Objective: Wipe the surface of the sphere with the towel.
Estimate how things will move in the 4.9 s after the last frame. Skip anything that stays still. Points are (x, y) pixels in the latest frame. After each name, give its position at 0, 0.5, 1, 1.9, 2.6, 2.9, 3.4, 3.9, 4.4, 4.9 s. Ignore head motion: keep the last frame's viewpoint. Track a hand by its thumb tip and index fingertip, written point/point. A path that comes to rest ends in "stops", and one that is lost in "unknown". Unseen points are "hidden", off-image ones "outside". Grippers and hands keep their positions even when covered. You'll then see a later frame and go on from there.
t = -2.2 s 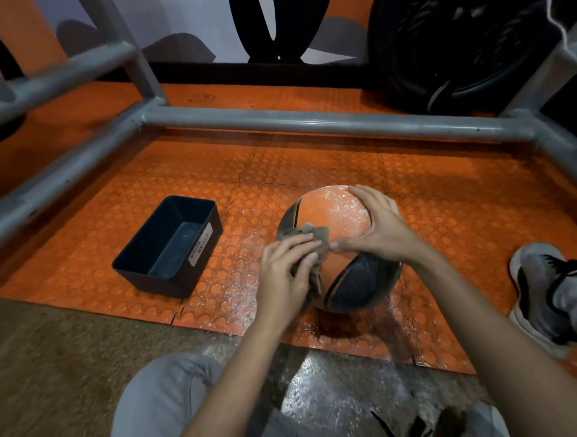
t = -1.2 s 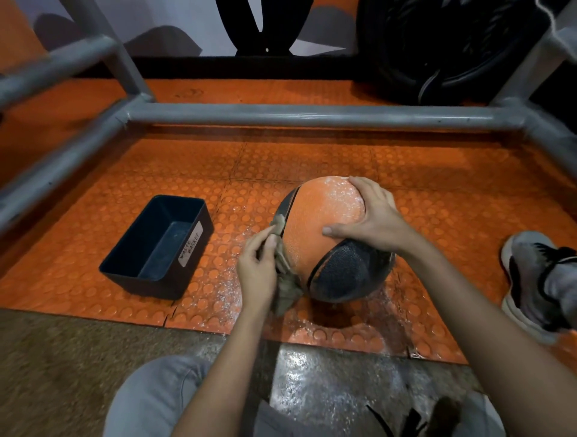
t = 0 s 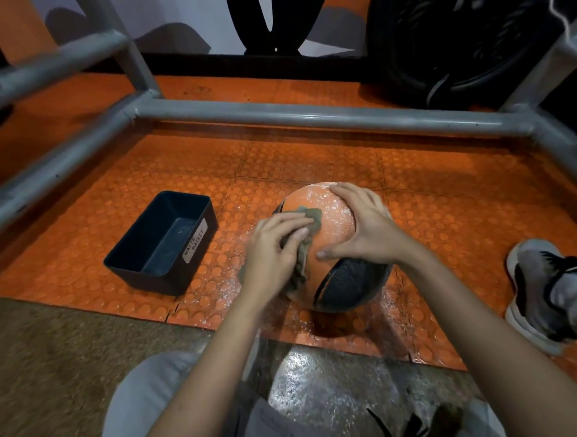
olive green towel: (298, 244) (293, 245) (288, 243) (295, 246) (269, 240) (277, 273) (273, 266) (267, 268) (279, 249) (287, 244)
left hand: (303, 226)/(311, 214) (301, 218)/(310, 210) (298, 208)/(308, 202) (307, 215)/(315, 208) (278, 194)/(287, 198) (269, 222)/(271, 218) (264, 219)/(271, 210) (261, 221)/(268, 211) (283, 198)/(288, 193) (315, 220)/(320, 215)
right hand: (315, 256)/(327, 184) (317, 264)/(320, 185) (320, 269)/(323, 187) (323, 266)/(321, 188) (331, 277)/(322, 193) (346, 264)/(343, 181) (316, 263)/(332, 186) (314, 269)/(332, 189) (308, 272)/(330, 189) (310, 270)/(327, 191)

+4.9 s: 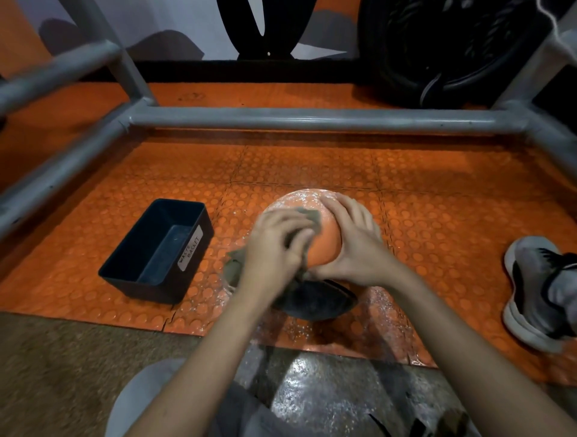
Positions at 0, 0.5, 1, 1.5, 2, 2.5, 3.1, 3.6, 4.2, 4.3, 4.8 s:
olive green towel: (279, 250) (287, 255) (268, 255) (276, 265) (285, 273) (281, 281) (266, 276) (282, 264) (288, 256) (282, 254) (267, 259)
left hand: (307, 226)/(311, 220) (306, 219)/(309, 212) (274, 206)/(280, 200) (280, 224)/(285, 216) (289, 257)/(290, 241) (270, 241)/(271, 229) (259, 226)/(263, 217) (287, 221)/(293, 213) (311, 216)/(314, 211) (287, 206)/(292, 202) (270, 208)/(274, 202)

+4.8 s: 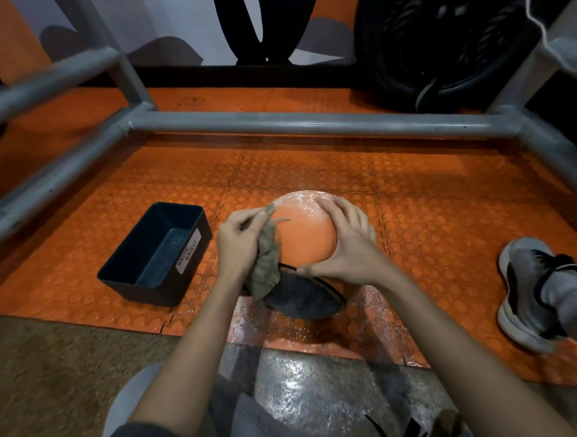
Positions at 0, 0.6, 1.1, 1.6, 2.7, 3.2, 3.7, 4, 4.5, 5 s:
olive green towel: (264, 260) (284, 266) (289, 280) (303, 282) (292, 264) (284, 267) (292, 262) (260, 246) (285, 273) (257, 272)
left hand: (266, 211)/(270, 205) (287, 228)/(289, 219) (276, 237)/(274, 226) (290, 248)/(289, 236) (306, 216)/(308, 209) (300, 243)/(306, 226) (315, 246)/(322, 230) (264, 207)/(267, 197) (283, 234)/(285, 221) (252, 231)/(254, 218)
right hand: (295, 274)/(315, 198) (301, 269)/(320, 194) (300, 267)/(320, 193) (299, 256)/(326, 190) (319, 281)/(316, 201) (317, 280)/(315, 201) (311, 266)/(317, 194) (300, 272)/(303, 197) (309, 274)/(303, 202) (305, 283)/(304, 206)

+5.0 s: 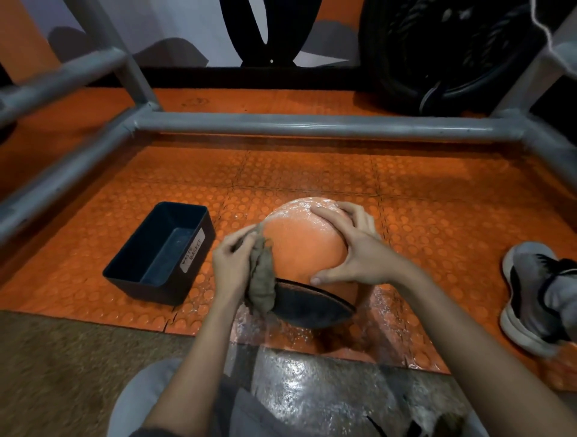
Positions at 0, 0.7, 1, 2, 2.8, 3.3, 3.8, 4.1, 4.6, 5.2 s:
olive green towel: (261, 272) (292, 270) (263, 286) (266, 282) (334, 267) (351, 255) (328, 258) (354, 254) (339, 263) (384, 258)
left hand: (256, 232)/(258, 219) (308, 226)/(314, 217) (250, 245)/(248, 234) (258, 232)/(259, 223) (293, 222)/(292, 205) (327, 260)/(299, 214) (323, 273)/(296, 228) (331, 274)/(301, 227) (326, 277)/(297, 228) (334, 274)/(301, 226)
right hand: (308, 283)/(308, 208) (307, 276)/(307, 207) (307, 278)/(309, 205) (309, 274)/(313, 204) (326, 261)/(338, 228) (342, 231)/(350, 209) (313, 246)/(317, 223) (345, 227)/(342, 223) (329, 243)/(326, 235) (378, 225)/(377, 223)

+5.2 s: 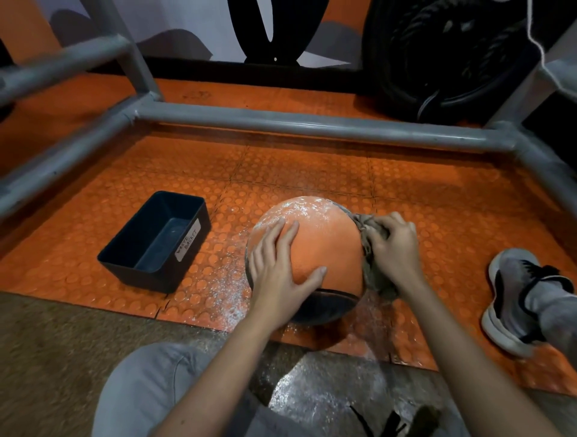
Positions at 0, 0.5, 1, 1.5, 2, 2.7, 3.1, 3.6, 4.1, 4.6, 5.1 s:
orange and black ball: (307, 259) (309, 258) (307, 259) (308, 257) (298, 263) (290, 265) (291, 265) (303, 269) (317, 271) (318, 269) (306, 260)
olive green towel: (374, 255) (360, 251) (347, 254) (332, 254) (332, 258) (377, 234) (320, 265) (344, 263) (349, 246) (349, 250) (327, 258)
left hand: (325, 267)/(297, 220) (329, 265)/(301, 217) (321, 265)/(292, 220) (320, 258)/(294, 212) (297, 268)/(272, 226) (281, 219)/(258, 213) (270, 218)/(259, 215) (286, 227)/(287, 225) (323, 250)/(313, 236) (319, 245)/(313, 231) (289, 227)/(285, 218)
right hand: (370, 223)/(369, 222) (357, 216)/(355, 217) (341, 219)/(341, 220) (323, 225)/(327, 220) (332, 229)/(331, 226) (402, 207)/(391, 210) (324, 252)/(324, 246) (353, 240)/(346, 234) (349, 229)/(346, 221) (352, 243)/(349, 233) (327, 254)/(327, 241)

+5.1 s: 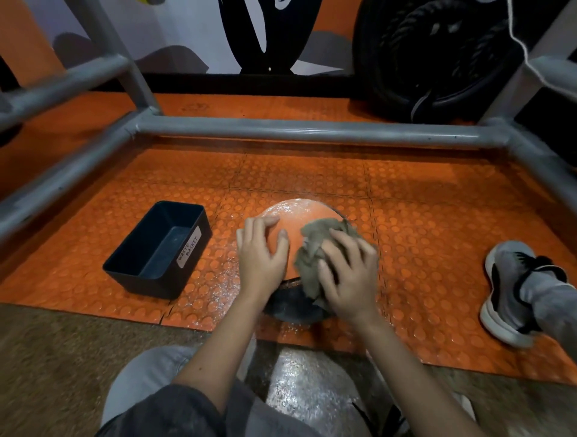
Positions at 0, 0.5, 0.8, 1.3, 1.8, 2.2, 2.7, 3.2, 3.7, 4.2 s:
orange and black ball: (301, 260) (299, 262) (301, 266) (312, 273) (340, 274) (310, 267) (293, 265) (322, 259) (318, 263) (316, 263)
olive green towel: (321, 257) (324, 242) (358, 220) (370, 254) (396, 279) (320, 278) (325, 265) (362, 258) (353, 258) (347, 254)
left hand: (283, 229)/(280, 221) (278, 232)/(278, 222) (280, 239)/(280, 228) (315, 257)/(308, 246) (359, 267)/(360, 249) (272, 226)/(275, 224) (268, 234)/(254, 234) (330, 258)/(323, 245) (331, 269)/(336, 205) (324, 269)/(331, 206)
right hand: (321, 253)/(320, 241) (333, 236)/(332, 223) (367, 215)/(365, 204) (386, 231)/(374, 229) (415, 260)/(404, 256) (324, 275)/(328, 266) (338, 249)/(339, 240) (370, 235)/(364, 226) (355, 239)/(360, 230) (345, 241)/(338, 236)

